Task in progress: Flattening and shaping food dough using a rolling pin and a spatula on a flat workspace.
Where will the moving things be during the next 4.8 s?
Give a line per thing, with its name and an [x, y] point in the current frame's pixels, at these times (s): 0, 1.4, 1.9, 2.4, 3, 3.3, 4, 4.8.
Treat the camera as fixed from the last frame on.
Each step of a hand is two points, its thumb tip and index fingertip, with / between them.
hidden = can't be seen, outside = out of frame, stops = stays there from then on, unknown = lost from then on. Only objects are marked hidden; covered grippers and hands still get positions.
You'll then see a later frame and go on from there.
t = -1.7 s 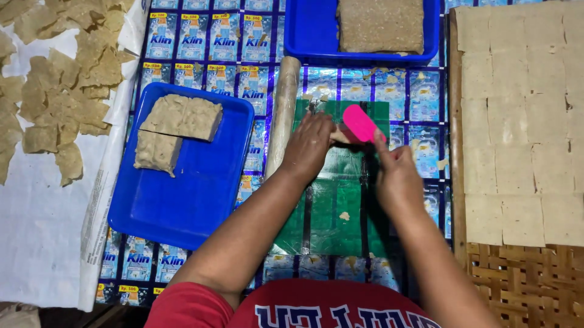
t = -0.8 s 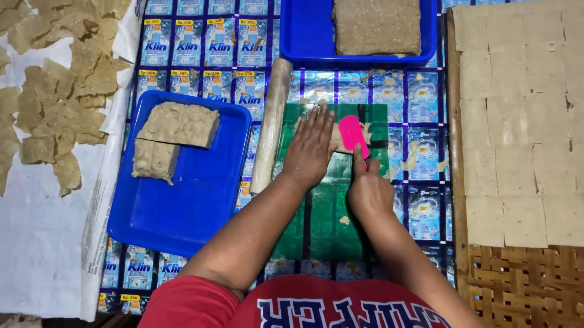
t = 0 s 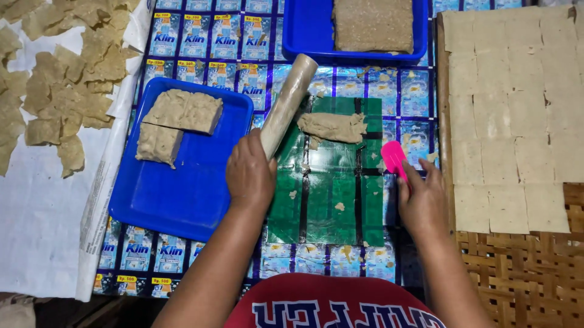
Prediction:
pink plastic spatula: [399, 169] hidden hidden [413, 178] stops
plastic-wrapped rolling pin: [282, 114] [332, 134] [328, 136] [330, 153] [332, 125] [329, 144] [332, 158] [333, 139]
left hand: [270, 161]/[257, 131] [304, 120]/[298, 118] [301, 123]/[298, 103] [306, 146]/[299, 127] [298, 105]/[295, 74] [301, 129]/[299, 109] [309, 149]/[301, 126] [301, 123]/[297, 97]
right hand: [401, 182]/[404, 164] [359, 122]/[367, 114] [349, 123]/[366, 98] [350, 147]/[368, 118] [356, 97]/[370, 69] [354, 127]/[366, 104] [356, 148]/[375, 121] [357, 122]/[366, 97]

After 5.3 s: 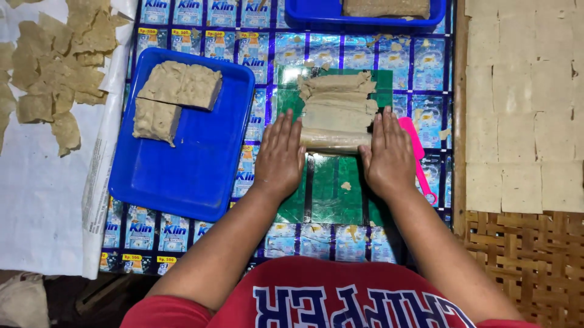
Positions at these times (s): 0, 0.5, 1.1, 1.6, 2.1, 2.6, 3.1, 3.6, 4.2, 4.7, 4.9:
pink plastic spatula: [417, 155] [417, 155] [417, 155] [417, 155] [417, 155] [417, 155] [417, 155] [417, 155] [415, 149] [378, 170] [377, 169]
plastic-wrapped rolling pin: [335, 141] [333, 140] [343, 104] [337, 130] [339, 163] [344, 116] [344, 105] [342, 142] [310, 106] [295, 105] [296, 104]
lump of beige dough: [338, 108] [338, 111] [339, 123] [337, 110] [339, 118] [340, 106] [339, 123] [341, 105] [344, 116] stops
left hand: [303, 146]/[299, 120] [310, 141]/[299, 112] [307, 68]/[295, 34] [309, 127]/[303, 101] [309, 191]/[301, 161] [320, 96]/[309, 71] [311, 79]/[303, 45] [310, 159]/[313, 132] [305, 149]/[287, 128] [299, 152]/[294, 126] [298, 153]/[294, 126]
right hand: [362, 146]/[379, 115] [359, 137]/[381, 107] [369, 54]/[384, 27] [363, 119]/[377, 90] [362, 185]/[380, 153] [366, 93]/[380, 66] [368, 63]/[379, 38] [363, 158]/[378, 125] [414, 174]/[425, 157] [375, 178]/[382, 180] [374, 180]/[382, 179]

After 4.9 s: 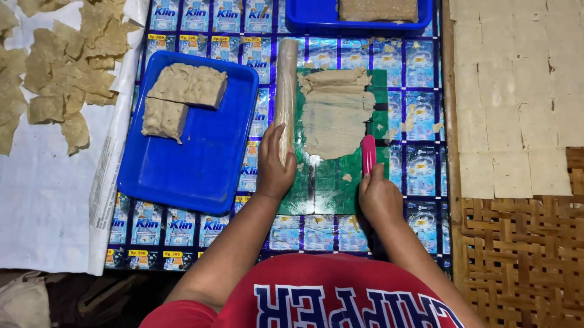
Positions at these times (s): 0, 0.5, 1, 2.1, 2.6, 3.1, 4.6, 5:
pink plastic spatula: [369, 166] [368, 153] [369, 125] [323, 168] [322, 140] [373, 119] [348, 105] [358, 105]
right hand: [366, 177]/[374, 176] [366, 163]/[373, 161] [367, 134]/[373, 133] [321, 179]/[329, 172] [321, 151]/[329, 146] [376, 132]/[380, 126] [351, 107]/[354, 109] [361, 109]/[362, 108]

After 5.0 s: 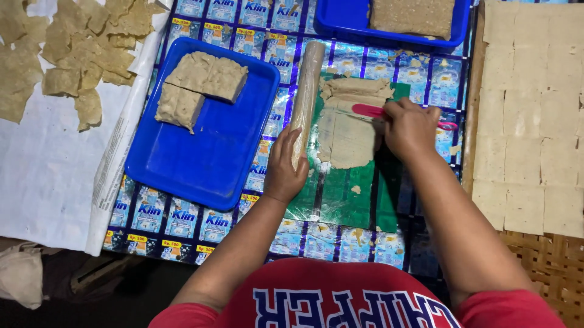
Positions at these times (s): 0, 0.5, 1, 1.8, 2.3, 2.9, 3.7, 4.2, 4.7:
pink plastic spatula: [383, 114] [409, 156] [384, 153] [393, 179] [334, 176] [354, 179] [373, 119] [370, 121] [397, 103]
lump of beige dough: [351, 120] [351, 120] [351, 120] [351, 120] [351, 120] [351, 120] [351, 120] [351, 120] [357, 100]
small square dough scrap: hidden hidden hidden hidden [329, 161] [325, 183] stops
left hand: [303, 156]/[301, 130] [303, 157]/[301, 132] [303, 156]/[301, 131] [303, 156]/[301, 130] [302, 156]/[300, 131] [336, 191]/[335, 159] [318, 163]/[322, 144] stops
right hand: [385, 118]/[386, 117] [415, 159]/[413, 160] [389, 156]/[389, 157] [389, 181]/[394, 190] [344, 192]/[340, 182] [359, 184]/[361, 182] [382, 127]/[379, 122] [374, 124]/[374, 126] [400, 112]/[405, 108]

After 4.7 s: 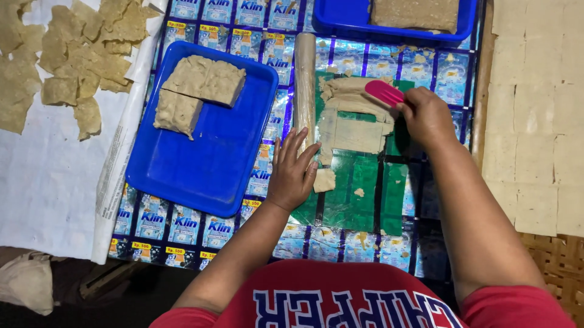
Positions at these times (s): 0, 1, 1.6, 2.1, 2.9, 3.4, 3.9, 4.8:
pink plastic spatula: [397, 99] [390, 150] [388, 146] [415, 154] [405, 157] [396, 167] [409, 164] [409, 164]
thin rectangular dough sheet: [357, 136] [357, 136] [357, 136] [357, 136] [371, 138] [332, 111] [373, 158] outside
left hand: [316, 162]/[321, 144] [314, 161]/[320, 144] [314, 162]/[321, 145] [314, 161]/[321, 145] [365, 150]/[367, 131] [332, 115]/[332, 112] [363, 146]/[362, 139] [397, 198]/[399, 180]
right hand: [400, 109]/[405, 104] [386, 156]/[394, 160] [384, 152]/[393, 151] [412, 164]/[415, 152] [400, 160]/[393, 154] [385, 180]/[386, 161] [400, 168]/[395, 164] outside

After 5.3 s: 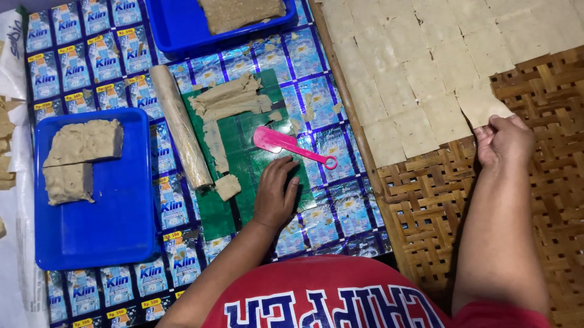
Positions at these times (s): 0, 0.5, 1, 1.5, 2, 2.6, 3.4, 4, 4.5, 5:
pink plastic spatula: [290, 146] [290, 146] [276, 152] [236, 186] [238, 139] [246, 128] [270, 99] [250, 100] [242, 124] [248, 115]
lump of beige dough: [230, 99] [230, 99] [230, 99] [230, 99] [223, 109] [226, 104] [226, 101] [232, 114] [229, 115] [222, 115]
small square dough scrap: [227, 187] [227, 187] [227, 187] [222, 178] [226, 115] [226, 115] [226, 115] hidden hidden hidden
left hand: [298, 180]/[296, 163] [298, 180]/[295, 164] [217, 179]/[212, 165] [206, 180]/[199, 165] [206, 182]/[199, 166] [211, 181]/[192, 162] [212, 118]/[196, 104] [225, 116]/[226, 110] [224, 129]/[218, 103] [223, 133]/[208, 111]
right hand: [497, 119]/[497, 116] [478, 132]/[490, 112] [303, 158]/[290, 142] [264, 192]/[250, 182] [263, 146]/[254, 138] [265, 135]/[263, 129] [285, 110]/[285, 103] [289, 104]/[269, 104] [275, 154]/[256, 125] [270, 135]/[269, 110]

